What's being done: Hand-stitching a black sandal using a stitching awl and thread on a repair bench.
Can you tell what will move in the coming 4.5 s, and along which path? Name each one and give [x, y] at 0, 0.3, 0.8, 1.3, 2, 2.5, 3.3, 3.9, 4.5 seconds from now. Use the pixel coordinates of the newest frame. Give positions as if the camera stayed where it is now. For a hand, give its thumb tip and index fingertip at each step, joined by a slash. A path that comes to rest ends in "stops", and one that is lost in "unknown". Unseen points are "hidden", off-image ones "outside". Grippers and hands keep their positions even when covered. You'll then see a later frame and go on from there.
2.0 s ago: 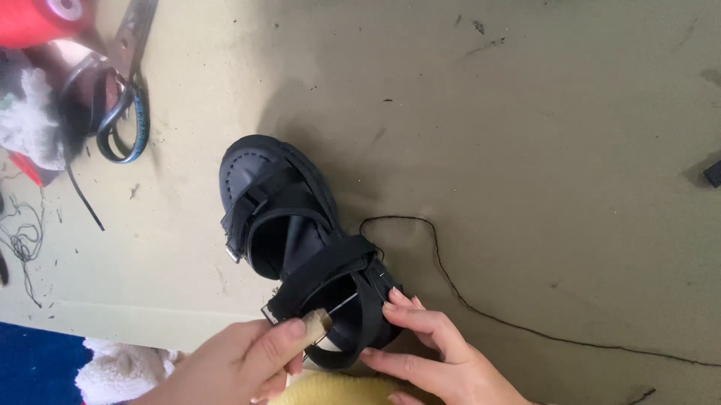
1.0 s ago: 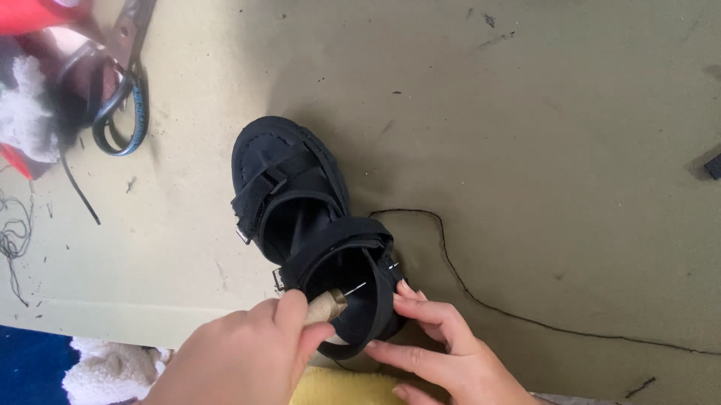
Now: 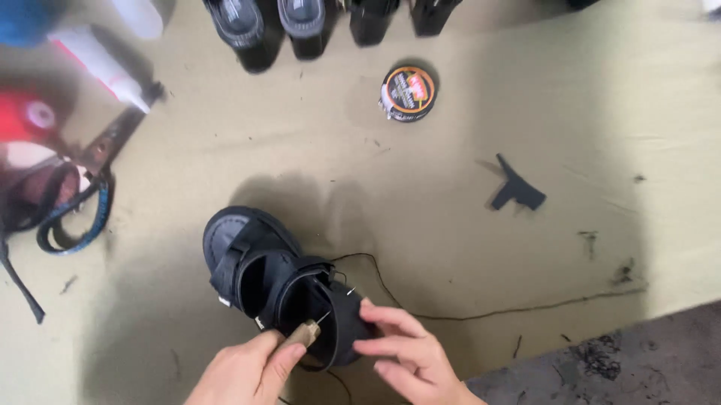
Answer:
black sandal: [287, 288] [304, 236] [300, 232] [309, 232] [310, 231] [310, 229] [315, 231] [290, 213] [284, 219]
wooden-handled stitching awl: [302, 335] [317, 288] [311, 282] [316, 282] [323, 278] [323, 277] [321, 281] [293, 278] [294, 276]
left hand: [303, 344]/[284, 361] [316, 310]/[304, 309] [305, 297]/[307, 297] [311, 296]/[302, 306] [317, 293]/[315, 292] [316, 292]/[313, 293] [322, 298]/[319, 292] [299, 292]/[293, 271] [300, 290]/[286, 283]
right hand: [377, 363]/[358, 350] [372, 333]/[370, 299] [362, 331]/[352, 303] [366, 339]/[349, 326] [368, 347]/[350, 340] [369, 348]/[351, 339] [368, 344]/[352, 338] [371, 344]/[352, 341] [338, 282]/[351, 219]

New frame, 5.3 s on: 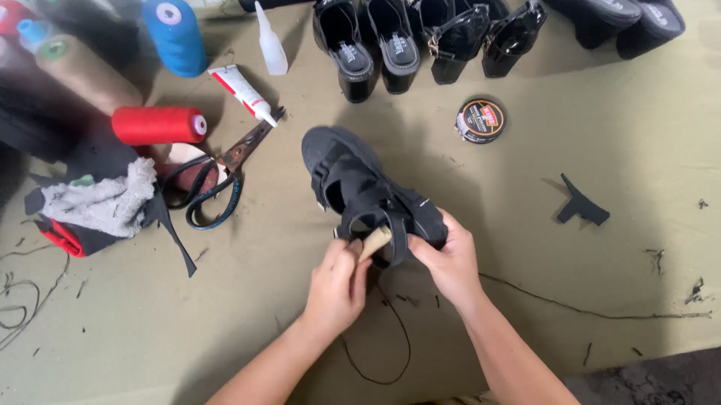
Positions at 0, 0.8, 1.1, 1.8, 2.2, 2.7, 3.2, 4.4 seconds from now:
wooden-handled stitching awl: [375, 241] [354, 238] [357, 238] [378, 237] [372, 244] [361, 252] stops
long black thread: [530, 294] [530, 294] [548, 304] [535, 300] [535, 300] [558, 333] [466, 256] [482, 187]
left hand: [371, 262]/[365, 252] [346, 251]/[354, 236] [353, 251]/[355, 237] [373, 256]/[366, 245] [370, 256]/[365, 247] [365, 265]/[358, 251] [364, 264]/[357, 250] [357, 262]/[353, 253]
right hand: [404, 237]/[413, 211] [408, 251]/[412, 206] [444, 228]/[435, 218] [403, 249]/[409, 223] [402, 253]/[407, 222] [434, 241]/[425, 244] [476, 216]/[463, 228] [552, 175]/[552, 178]

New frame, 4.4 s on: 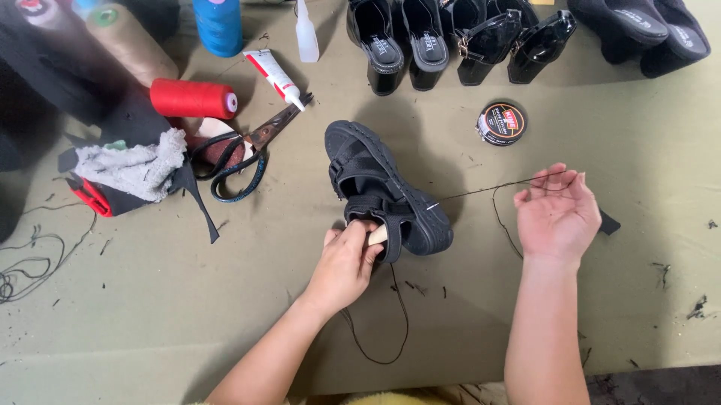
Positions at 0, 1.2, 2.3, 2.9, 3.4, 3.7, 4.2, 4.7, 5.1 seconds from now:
long black thread: [501, 186] [609, 242] [512, 166] [479, 194] [457, 205] [453, 196] [441, 195] [447, 196] [448, 192]
right hand: [573, 178]/[573, 180] [635, 232]/[627, 219] [577, 154]/[570, 148] [534, 173]/[523, 170] [481, 173]/[473, 168] [461, 195]/[449, 185] [441, 206]/[434, 189] [454, 201]/[438, 196] [454, 191]/[442, 193]

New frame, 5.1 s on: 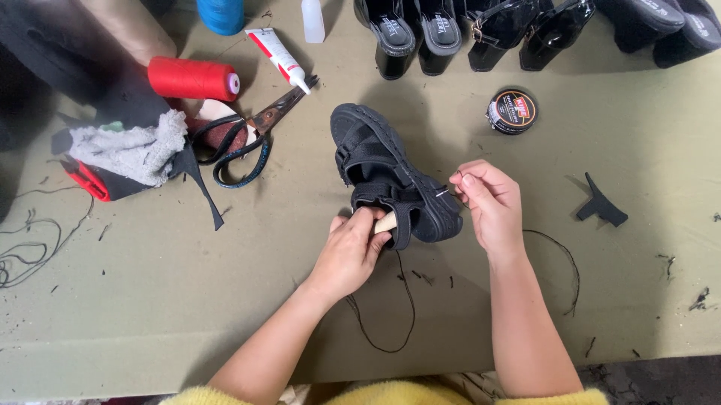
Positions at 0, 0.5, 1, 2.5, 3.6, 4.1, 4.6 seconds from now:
left hand: [390, 238]/[383, 223] [390, 237]/[382, 222] [389, 238]/[382, 223] [390, 236]/[383, 224] [388, 231]/[391, 236] [389, 234]/[390, 232] [388, 233]/[389, 230]
right hand: [465, 179]/[452, 180] [453, 187]/[451, 180] [451, 189]/[455, 181] [454, 192]/[456, 183] [456, 186]/[444, 193] [459, 187]/[449, 195] [460, 183]/[450, 193]

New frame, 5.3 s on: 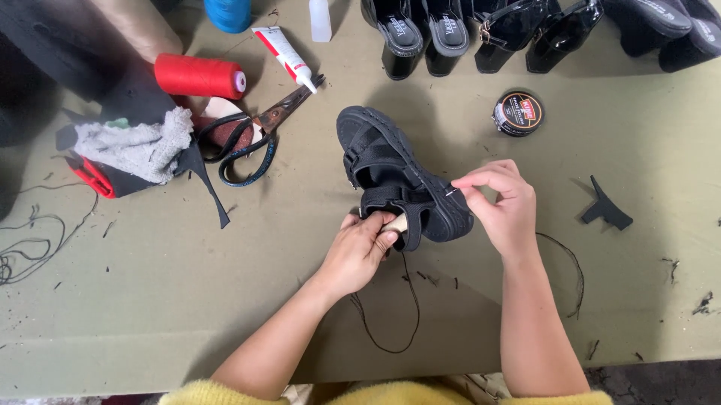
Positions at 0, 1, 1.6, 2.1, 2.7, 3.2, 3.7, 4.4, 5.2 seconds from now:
wooden-handled stitching awl: [397, 225] [399, 225] [400, 225] [405, 226] [419, 228] stops
long black thread: [455, 187] [457, 187] [461, 187] [561, 247] [572, 247] [567, 246] [511, 228] [514, 174] [562, 150]
left hand: [395, 234]/[397, 229] [397, 228]/[404, 238] [398, 228]/[403, 237] [404, 231]/[407, 231] [414, 235]/[416, 236] stops
right hand: [464, 188]/[457, 187] [477, 193]/[460, 191] [482, 196]/[465, 195] [463, 220]/[467, 200] [448, 209]/[466, 185] [470, 191]/[472, 188] [498, 168]/[488, 135] [522, 166]/[520, 171] [608, 131]/[602, 139]

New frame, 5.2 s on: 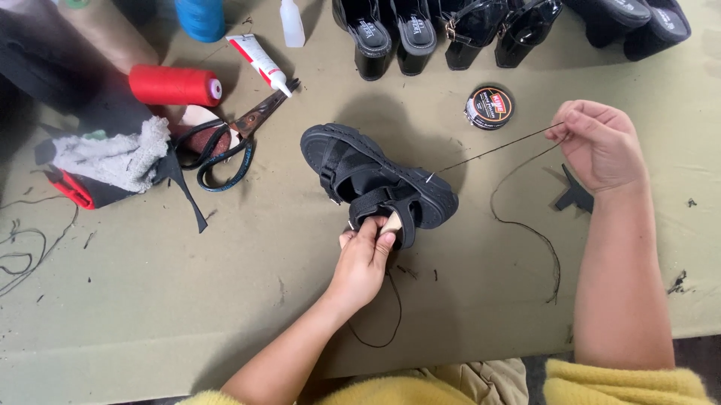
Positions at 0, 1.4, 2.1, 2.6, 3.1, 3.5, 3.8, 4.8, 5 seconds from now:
long black thread: [524, 138] [455, 170] [449, 165] [439, 172] [439, 173] [437, 175] [438, 175] [538, 235] [538, 235]
left hand: [388, 233]/[389, 229] [391, 234]/[391, 229] [390, 234]/[390, 230] [391, 233]/[391, 231] [390, 233]/[390, 232] [390, 234]/[390, 233] [390, 233]/[391, 231] [392, 223]/[395, 234] [402, 230]/[396, 238]
right hand: [566, 117]/[560, 126] [449, 157]/[448, 145] [447, 163]/[451, 149] [446, 177]/[441, 173] [445, 176]/[442, 178] [447, 178]/[447, 183] [447, 179]/[447, 183] [426, 209]/[441, 180] [423, 206]/[440, 179]

